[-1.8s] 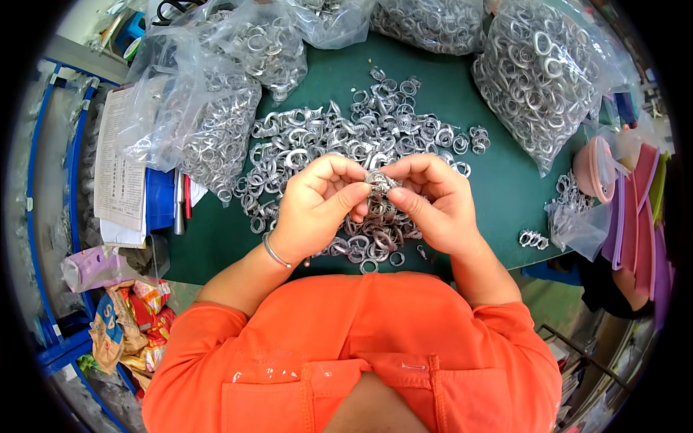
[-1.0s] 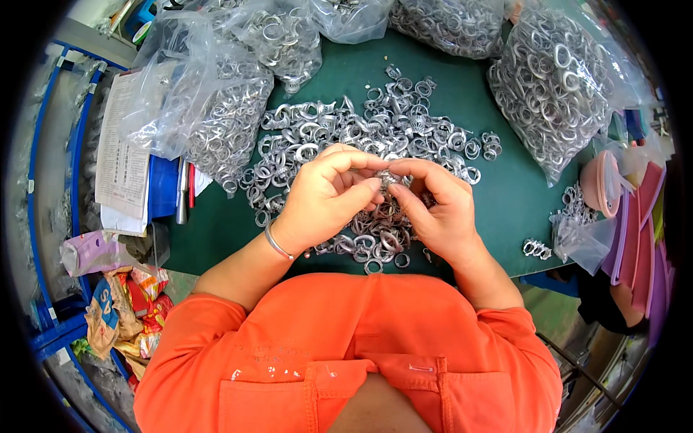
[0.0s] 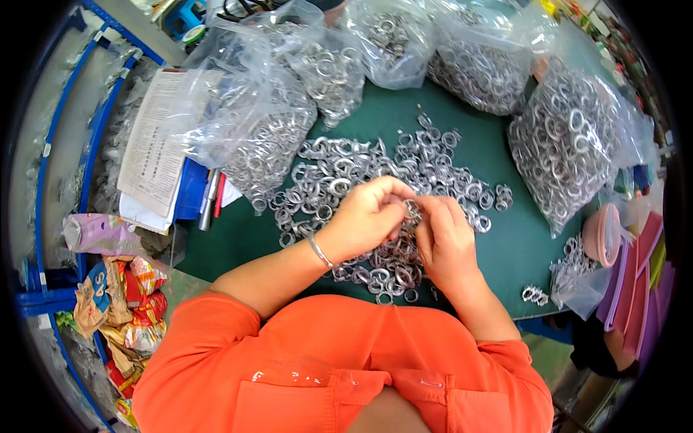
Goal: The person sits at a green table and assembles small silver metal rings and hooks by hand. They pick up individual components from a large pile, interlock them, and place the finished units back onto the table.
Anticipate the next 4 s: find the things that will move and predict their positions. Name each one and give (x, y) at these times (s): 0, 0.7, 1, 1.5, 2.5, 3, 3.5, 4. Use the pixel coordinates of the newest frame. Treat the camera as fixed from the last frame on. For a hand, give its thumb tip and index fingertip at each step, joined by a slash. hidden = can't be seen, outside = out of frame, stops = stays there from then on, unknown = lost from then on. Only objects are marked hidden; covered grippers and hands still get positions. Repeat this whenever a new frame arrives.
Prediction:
small tangle of silver rings: (412, 211) (418, 211) (421, 216) (430, 194) (416, 206) (439, 214) (442, 182) hidden
left hand: (404, 206)/(412, 201) (418, 199)/(422, 195) (417, 203)/(424, 202) (422, 193)/(423, 187) (394, 154)/(392, 145) (317, 35)/(320, 22) (366, 207)/(357, 198) outside/(525, 415)
right hand: (423, 219)/(421, 198) (436, 212)/(426, 191) (440, 214)/(432, 198) (451, 195)/(447, 180) (420, 210)/(427, 205) (443, 214)/(446, 210) (436, 180)/(429, 170) (414, 194)/(406, 182)

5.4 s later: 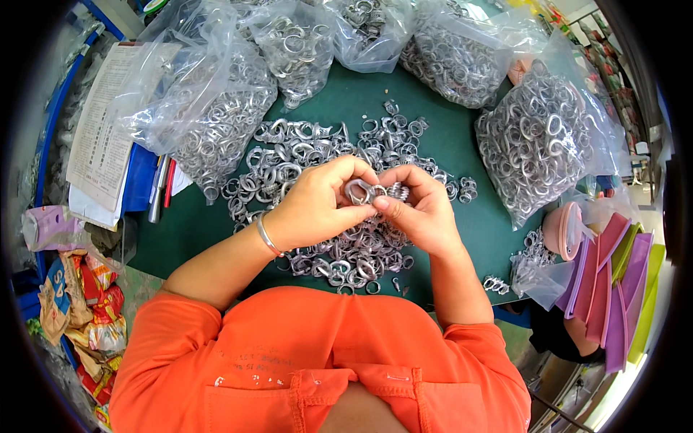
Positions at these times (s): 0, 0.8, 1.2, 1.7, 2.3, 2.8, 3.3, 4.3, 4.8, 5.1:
chunky interlocked silver rings: (375, 193) (403, 223) hidden hidden hidden hidden hidden hidden hidden hidden
linked silver rings: hidden hidden hidden hidden (413, 113) (420, 140) (394, 182) (377, 186) hidden hidden
small silver ring: hidden hidden hidden hidden hidden hidden hidden (408, 126) (424, 127) (459, 137)
left hand: (374, 214)/(376, 183) (359, 199)/(359, 184) (389, 248)/(396, 226) (389, 239)/(391, 229) (389, 239)/(390, 232) (393, 229)/(408, 197) (366, 181)/(371, 166) (370, 176)/(361, 175) (379, 191)/(369, 190) (378, 194)/(369, 193)
right hand: (374, 204)/(381, 188) (387, 222)/(387, 209) (433, 113)/(441, 143) (433, 52)/(435, 43) (417, 115)/(406, 105) (431, 127)/(421, 122) (407, 170)/(395, 164) (389, 185)/(380, 176) (430, 120)/(431, 122) (452, 117)/(451, 120)

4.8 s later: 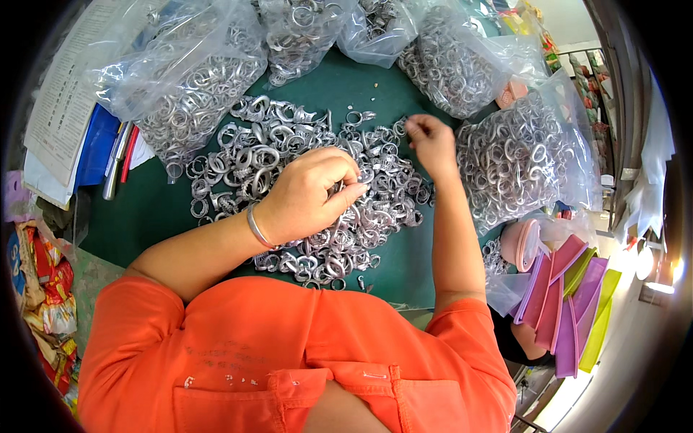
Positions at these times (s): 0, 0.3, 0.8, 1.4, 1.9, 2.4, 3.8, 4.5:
small silver ring: (404, 127) (440, 143) (440, 148) (441, 155) hidden hidden hidden hidden
left hand: (359, 189)/(349, 186) (357, 192)/(348, 189) (359, 215)/(344, 210) (362, 217)/(348, 212) (363, 216)/(348, 211) (365, 216)/(349, 212) outside outside
right hand: (412, 120)/(412, 122) (438, 123)/(436, 125) (398, 176)/(399, 172) (434, 126)/(428, 117) (336, 74)/(341, 62) (386, 89)/(387, 85) (426, 237)/(429, 239) (332, 265)/(338, 233)

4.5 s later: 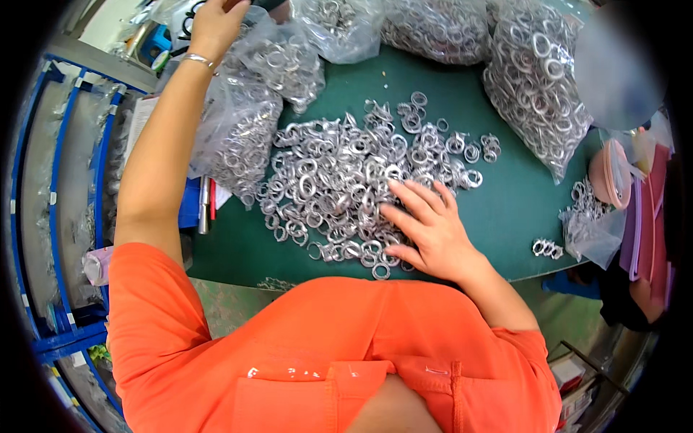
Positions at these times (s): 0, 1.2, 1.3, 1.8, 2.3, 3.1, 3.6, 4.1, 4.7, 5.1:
thick silver ring: hidden (455, 177) (449, 177) (447, 212) (441, 78) hidden hidden hidden hidden hidden
interlocked silver hoop and ornate ring: hidden hidden hidden hidden hidden hidden (403, 176) (404, 193) (392, 190) (386, 198)
left hand: (239, 2)/outside (368, 185)/(364, 176) (374, 188)/(369, 178) (375, 204)/(375, 197) (377, 213)/(379, 196) (371, 211)/(373, 203) (347, 188)/(350, 183) (380, 217)/(372, 190) (387, 211)/(380, 185) (377, 210)/(381, 185)
right hand: (395, 245)/(390, 212) (457, 196)/(466, 172) (454, 196)/(462, 169) (458, 201)/(460, 199) (436, 79)/(439, 79) (447, 167)/(441, 157) (416, 180)/(418, 175) (412, 189)/(414, 183) (388, 206)/(400, 187) (390, 221)/(395, 190)

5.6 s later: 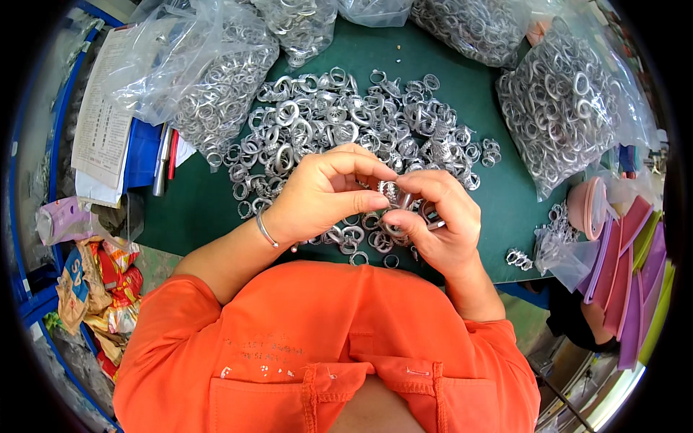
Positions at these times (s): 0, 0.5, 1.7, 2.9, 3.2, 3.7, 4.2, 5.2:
interlocked silver hoop and ornate ring: (393, 193) (396, 193) (368, 153) hidden hidden hidden hidden hidden
ridged silver ring cluster: hidden hidden hidden hidden hidden (405, 170) (377, 172) (369, 203)
left hand: (381, 199)/(392, 169) (374, 197)/(384, 177) (356, 155)/(368, 138) (317, 166)/(311, 163) (325, 170)/(313, 161) (348, 190)/(338, 137) (370, 172)/(374, 163) (377, 185)/(355, 204)
right hand: (383, 217)/(402, 182) (387, 209)/(403, 181) (629, 78)/(627, 72) (445, 128)/(446, 113) (433, 151)/(428, 143) (418, 174)/(413, 160) (385, 192)/(383, 177) (368, 212)/(370, 206)

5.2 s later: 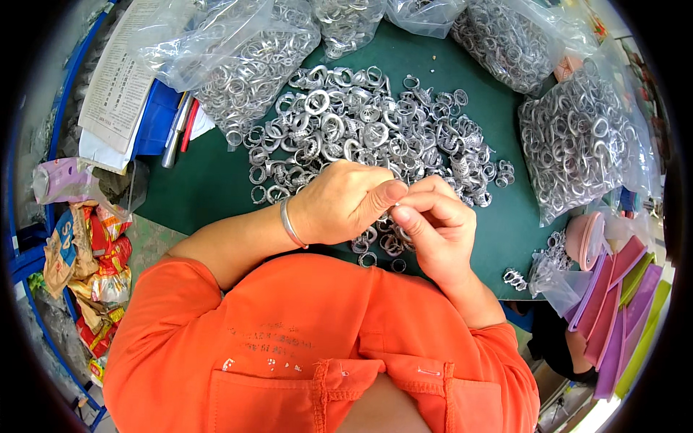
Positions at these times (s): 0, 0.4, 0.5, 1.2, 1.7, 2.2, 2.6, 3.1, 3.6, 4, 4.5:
pile of loose silver rings: (368, 157) (368, 157) (368, 157) (368, 157) (374, 164) (385, 153) (390, 149) (389, 146) (381, 146) stops
left hand: (408, 190)/(378, 205) (405, 186)/(382, 210) (404, 183)/(379, 207) (392, 200)/(372, 207) (382, 170)/(403, 122) (367, 187)/(381, 171) (370, 153)/(383, 133) (367, 195)/(390, 157) (356, 146)/(363, 139) (352, 149)/(364, 139) (358, 155)/(369, 140)
right hand: (391, 215)/(394, 210) (396, 224)/(404, 223) (395, 222)/(404, 219) (393, 224)/(404, 213) (407, 209)/(420, 167) (404, 230)/(410, 190) (424, 204)/(438, 165) (413, 228)/(421, 192) (435, 135)/(439, 136) (428, 128)/(438, 122) (440, 115)/(446, 109)

